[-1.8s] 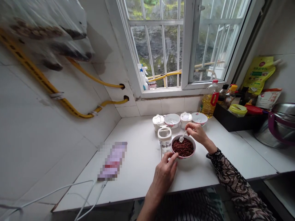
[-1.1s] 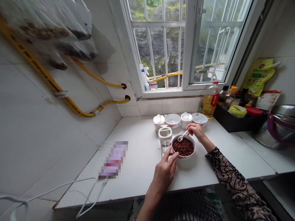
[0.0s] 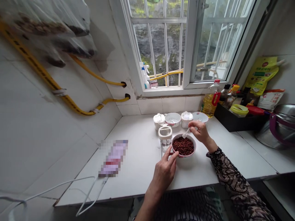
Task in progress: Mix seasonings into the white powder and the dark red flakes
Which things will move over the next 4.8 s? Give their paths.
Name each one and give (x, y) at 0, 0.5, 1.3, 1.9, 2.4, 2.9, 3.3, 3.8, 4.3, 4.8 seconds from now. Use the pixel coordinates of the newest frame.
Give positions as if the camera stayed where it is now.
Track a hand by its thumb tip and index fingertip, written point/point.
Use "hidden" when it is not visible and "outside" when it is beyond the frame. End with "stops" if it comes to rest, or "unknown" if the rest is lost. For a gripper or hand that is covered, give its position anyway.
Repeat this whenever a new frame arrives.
small white plastic spoon: (186, 133) (184, 135) (183, 135) (173, 126) (185, 132) (183, 136) (182, 138) (183, 136) (175, 127) (181, 129)
right hand: (190, 127)/(188, 130) (189, 127)/(187, 129) (189, 128)/(186, 128) (182, 125)/(180, 125) (190, 125)/(188, 127) (187, 130)/(185, 131) (186, 131)/(184, 132) (189, 129)/(186, 130) (183, 125)/(181, 126) (188, 124)/(184, 126)

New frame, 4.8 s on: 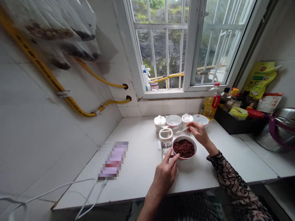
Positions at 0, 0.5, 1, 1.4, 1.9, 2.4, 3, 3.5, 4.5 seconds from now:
small white plastic spoon: (182, 131) (183, 138) (183, 138) (182, 140) (182, 139) (176, 129) (184, 135) (183, 138) (171, 134)
right hand: (188, 127)/(185, 128) (188, 132)/(185, 134) (189, 132)/(187, 133) (186, 134)/(183, 135) (187, 132)/(185, 133) (184, 126)/(182, 127) (188, 129)/(186, 131) (189, 131)/(186, 132) (177, 133)/(174, 135)

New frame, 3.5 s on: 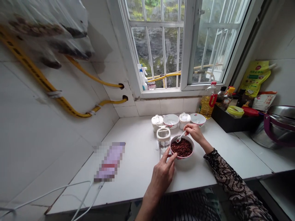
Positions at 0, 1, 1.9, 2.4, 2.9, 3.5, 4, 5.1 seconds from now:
small white plastic spoon: (181, 137) (168, 133) (182, 137) (180, 138) (179, 138) (179, 135) (168, 131) (179, 138)
right hand: (186, 130)/(183, 131) (174, 132)/(171, 134) (187, 130)/(184, 131) (185, 132)/(182, 133) (183, 132)/(181, 133) (184, 129)/(183, 129) (175, 131)/(171, 133) (183, 132)/(180, 133)

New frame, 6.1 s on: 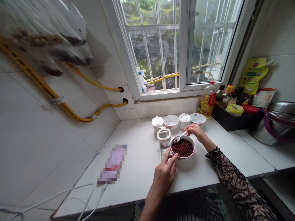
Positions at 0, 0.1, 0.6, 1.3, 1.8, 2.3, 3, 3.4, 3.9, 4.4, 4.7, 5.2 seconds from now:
small white plastic spoon: (181, 136) (179, 133) (170, 133) (182, 138) (180, 140) (181, 138) (180, 136) (170, 131) (182, 140) (181, 139) (181, 138) (173, 128)
right hand: (186, 130)/(184, 131) (185, 129)/(183, 129) (177, 131)/(174, 133) (187, 131)/(184, 133) (184, 134)/(181, 135) (186, 131)/(184, 133) (186, 130)/(184, 130) (176, 130)/(174, 132) (186, 132)/(184, 134) (186, 132)/(184, 133) (187, 131)/(184, 132) (180, 127)/(178, 127)

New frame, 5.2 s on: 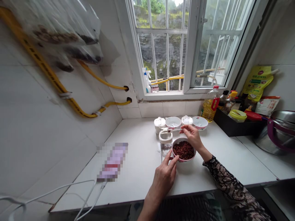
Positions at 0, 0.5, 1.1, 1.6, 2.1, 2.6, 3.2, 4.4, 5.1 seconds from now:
small white plastic spoon: (175, 130) (184, 137) (182, 140) (182, 139) (171, 129) (183, 141) (182, 143) (178, 131) (180, 141)
right hand: (182, 129)/(180, 129) (188, 131)/(185, 133) (187, 134)/(185, 135) (188, 134)/(185, 134) (179, 129)/(176, 130) (187, 133)/(185, 136) (187, 135)/(185, 136) (185, 129)/(182, 131) (186, 135)/(183, 136)

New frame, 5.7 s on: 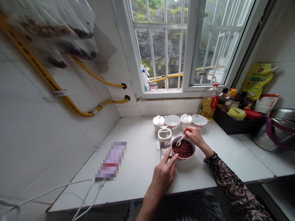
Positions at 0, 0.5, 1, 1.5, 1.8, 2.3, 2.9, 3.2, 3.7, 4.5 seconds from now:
small white plastic spoon: (181, 140) (178, 132) (174, 129) (179, 141) (180, 140) (179, 134) (172, 131) (181, 139) (180, 141) (174, 128)
right hand: (186, 133)/(183, 134) (184, 128)/(182, 128) (182, 129)/(179, 130) (184, 135)/(181, 137) (185, 133)/(183, 134) (185, 130)/(183, 130) (180, 130)/(177, 132) (186, 131)/(183, 134) (185, 133)/(182, 135) (181, 128)/(179, 128)

